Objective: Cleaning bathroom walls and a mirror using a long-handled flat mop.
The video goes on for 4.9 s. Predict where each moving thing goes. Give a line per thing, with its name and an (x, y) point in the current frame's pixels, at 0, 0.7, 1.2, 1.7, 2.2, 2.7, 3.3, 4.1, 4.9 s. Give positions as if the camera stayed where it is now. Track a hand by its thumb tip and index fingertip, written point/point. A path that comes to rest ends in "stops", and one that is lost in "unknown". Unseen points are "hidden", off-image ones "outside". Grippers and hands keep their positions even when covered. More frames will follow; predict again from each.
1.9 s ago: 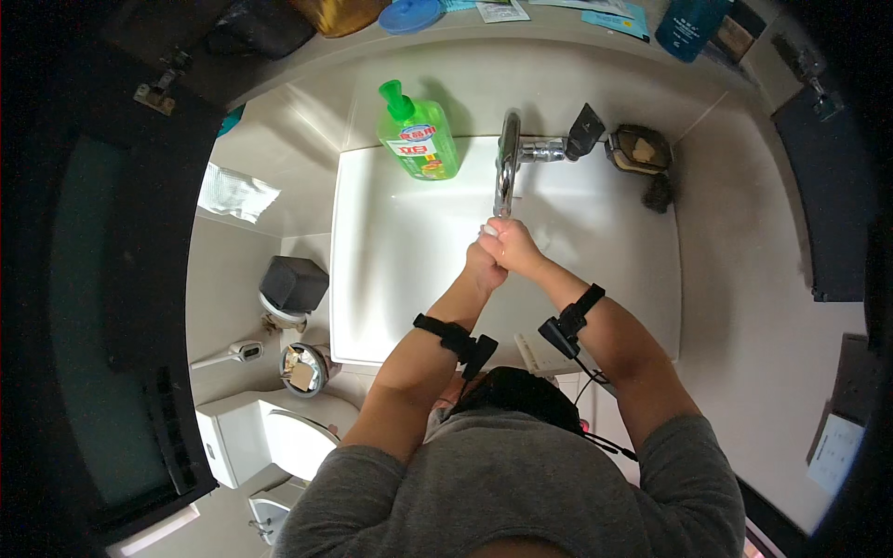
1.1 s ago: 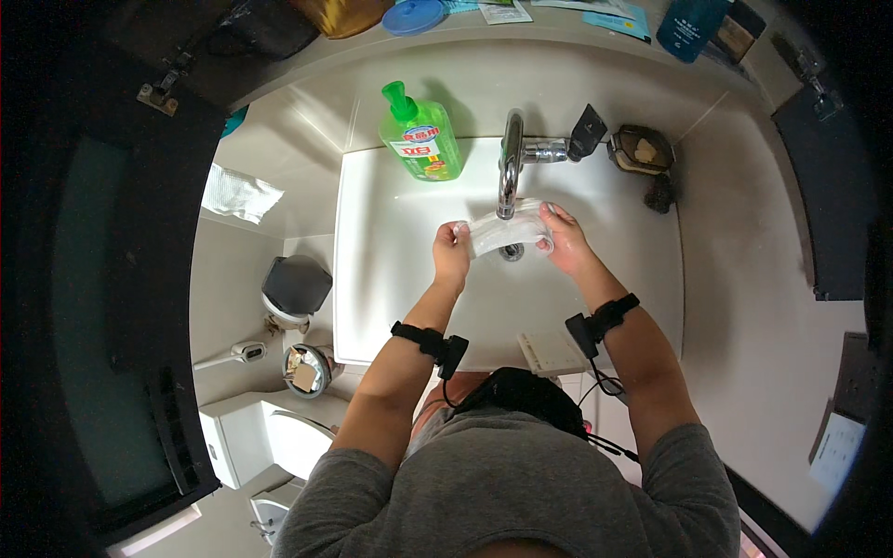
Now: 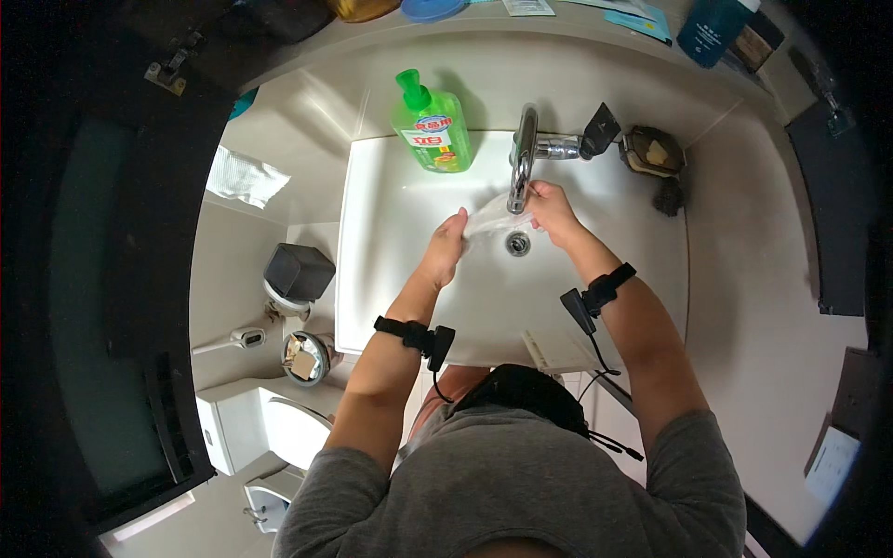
white cleaning wipe: (494, 219) (507, 227) (520, 247) (513, 249) (507, 228) (491, 227) (494, 228) (515, 239) (496, 220)
left hand: (463, 212)/(474, 222) (480, 200)/(491, 200) (509, 214)/(524, 214) (501, 209)/(520, 213) (474, 204)/(480, 201) (498, 216)/(511, 216) (464, 218)/(477, 222) (492, 205)/(511, 204) (485, 204)/(497, 197)
right hand: (519, 189)/(515, 193) (534, 219)/(543, 206) (510, 215)/(519, 220) (513, 202)/(521, 207) (545, 220)/(546, 222) (477, 228)/(488, 230) (521, 194)/(527, 199) (545, 267)/(542, 261) (513, 230)/(505, 216)

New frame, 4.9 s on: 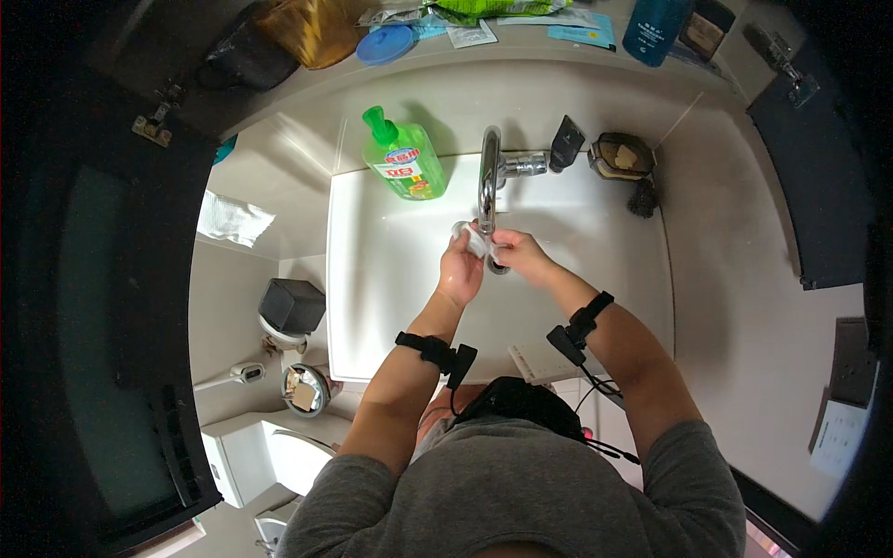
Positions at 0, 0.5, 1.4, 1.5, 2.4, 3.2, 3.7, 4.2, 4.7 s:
white cleaning wipe: (476, 241) (489, 245) (498, 257) (507, 250) (515, 265) (530, 271) (531, 275) (532, 278) (565, 244)
left hand: (464, 227)/(475, 219) (485, 235)/(491, 229) (484, 282)/(491, 259) (489, 284)/(497, 253) (524, 268)/(514, 269) (518, 291)/(528, 246) (532, 278)/(524, 273) (548, 292)/(548, 288) (522, 282)/(503, 244)
right hand: (493, 249)/(485, 236) (534, 193)/(544, 171) (509, 260)/(501, 261) (526, 250)/(520, 251) (529, 258)/(530, 257) (527, 287)/(531, 270) (537, 265)/(539, 266) (534, 267)/(540, 264) (575, 248)/(574, 243)

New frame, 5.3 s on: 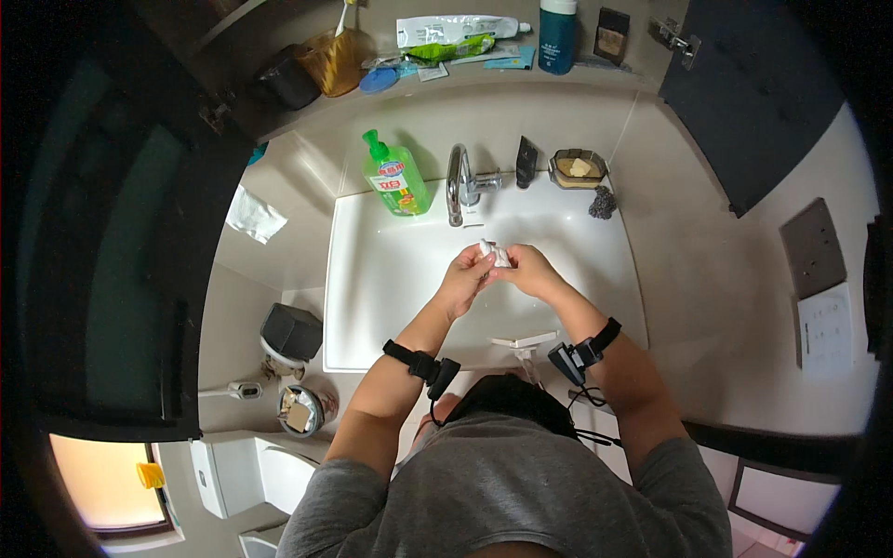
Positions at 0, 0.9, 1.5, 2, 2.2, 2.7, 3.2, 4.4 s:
white cleaning wipe: (495, 255) (426, 285) (426, 269) (426, 264) (412, 257) (420, 275) (388, 269) (436, 260)
left hand: (491, 251)/(496, 249) (420, 257)/(427, 258) (402, 266)/(402, 262) (408, 252)/(424, 244) (392, 245)/(409, 232) (381, 241)/(403, 233) (365, 252)/(398, 242) (378, 275)/(405, 281)
right hand: (494, 271)/(505, 262) (434, 268)/(434, 266) (461, 247)/(465, 246) (432, 236)/(413, 239) (425, 233)/(401, 244) (424, 238)/(420, 254) (420, 237)/(403, 240) (445, 212)/(431, 218)

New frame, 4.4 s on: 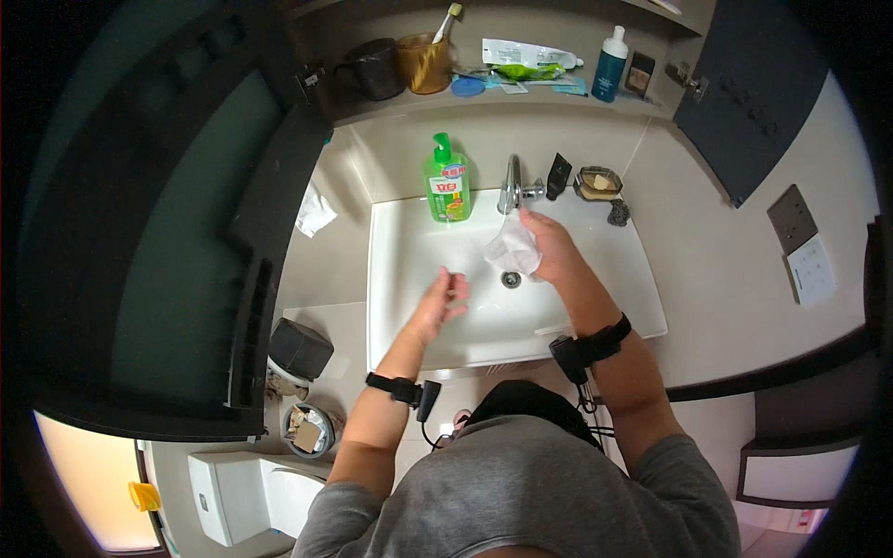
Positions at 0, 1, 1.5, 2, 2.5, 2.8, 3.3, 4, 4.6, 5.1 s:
white cleaning wipe: (513, 248) (454, 301) (490, 327) (518, 358) (537, 396) (530, 401) (510, 423) (493, 369) (502, 434) (531, 428)
left hand: (444, 267)/(463, 276) (468, 305)/(480, 307) (453, 318)/(461, 332) (483, 397)/(484, 397) (512, 385)/(502, 369) (498, 397)/(483, 398) (478, 404)/(468, 414) (428, 383)/(427, 372) (471, 449)/(464, 439) (478, 421)/(477, 415)
right hand: (525, 206)/(510, 212) (477, 302)/(479, 310) (537, 297)/(525, 298) (546, 293)/(538, 299) (551, 366)/(548, 365) (552, 363)/(556, 360) (543, 390)/(546, 382) (551, 349)/(550, 340) (537, 399)/(535, 398) (588, 398)/(579, 394)

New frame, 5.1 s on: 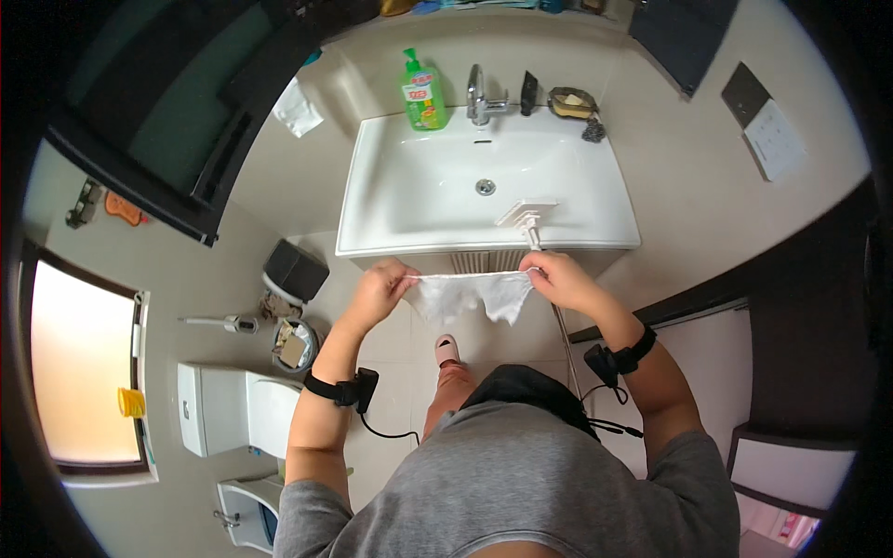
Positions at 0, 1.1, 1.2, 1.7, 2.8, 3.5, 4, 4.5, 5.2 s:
white cleaning wipe: (469, 293) (604, 130) (605, 127) (593, 148) (696, 226) (705, 248) (701, 243) (703, 236) (696, 233)
left hand: (415, 277)/(415, 272) (616, 117)/(619, 116) (606, 125)/(609, 119) (613, 98)/(616, 98) (696, 141)/(693, 138) (733, 208)/(702, 135) unknown
right hand: (533, 270)/(524, 266) (566, 141)/(569, 136) (542, 123)/(544, 119) (596, 166)/(602, 164) (738, 244)/(751, 242) (740, 254)/(753, 250) (728, 268)/(745, 266) (723, 252)/(754, 250) (630, 242)/(640, 234)

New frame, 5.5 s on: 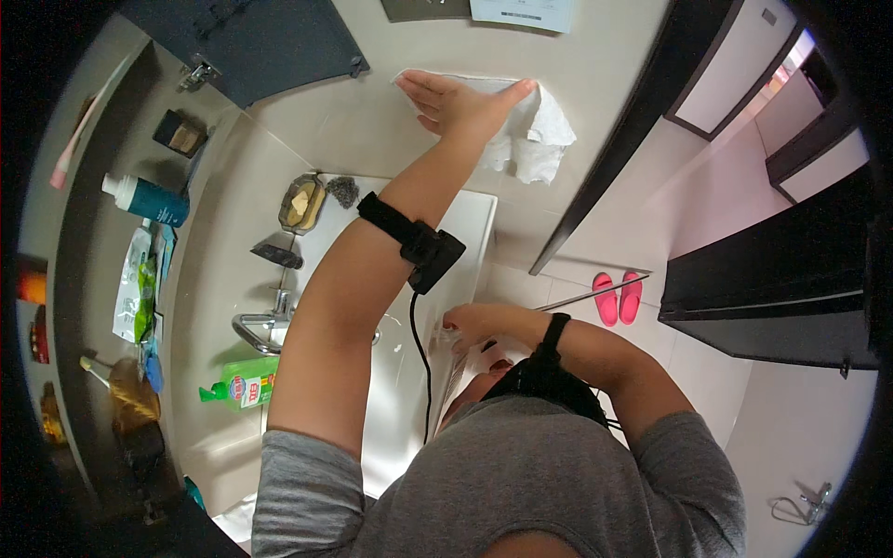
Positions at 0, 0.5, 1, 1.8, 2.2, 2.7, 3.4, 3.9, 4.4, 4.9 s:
white cleaning wipe: (509, 133) (508, 132) (509, 130) (521, 109) (524, 110) (480, 98) stops
long-handled flat mop: (449, 339) (443, 314) (481, 194) (506, 149) (510, 140) (485, 125) (475, 122) (480, 119) (484, 122) (487, 122)
left hand: (522, 83)/(403, 72) (521, 83)/(403, 76) (517, 79)/(397, 75) (521, 83)/(406, 73) (518, 82)/(400, 76) (460, 91)/(397, 80) (489, 137)/(488, 150) (485, 133)/(495, 151) (482, 145)/(488, 162) (485, 145)/(494, 154)
right hand: (454, 344)/(450, 324) (432, 325)/(438, 304) (456, 199)/(455, 207) (500, 139)/(482, 146) (507, 126)/(489, 132) (502, 120)/(487, 126) (510, 125)/(501, 147) (513, 142)/(504, 171) (518, 141)/(509, 174) (514, 144)/(506, 163)

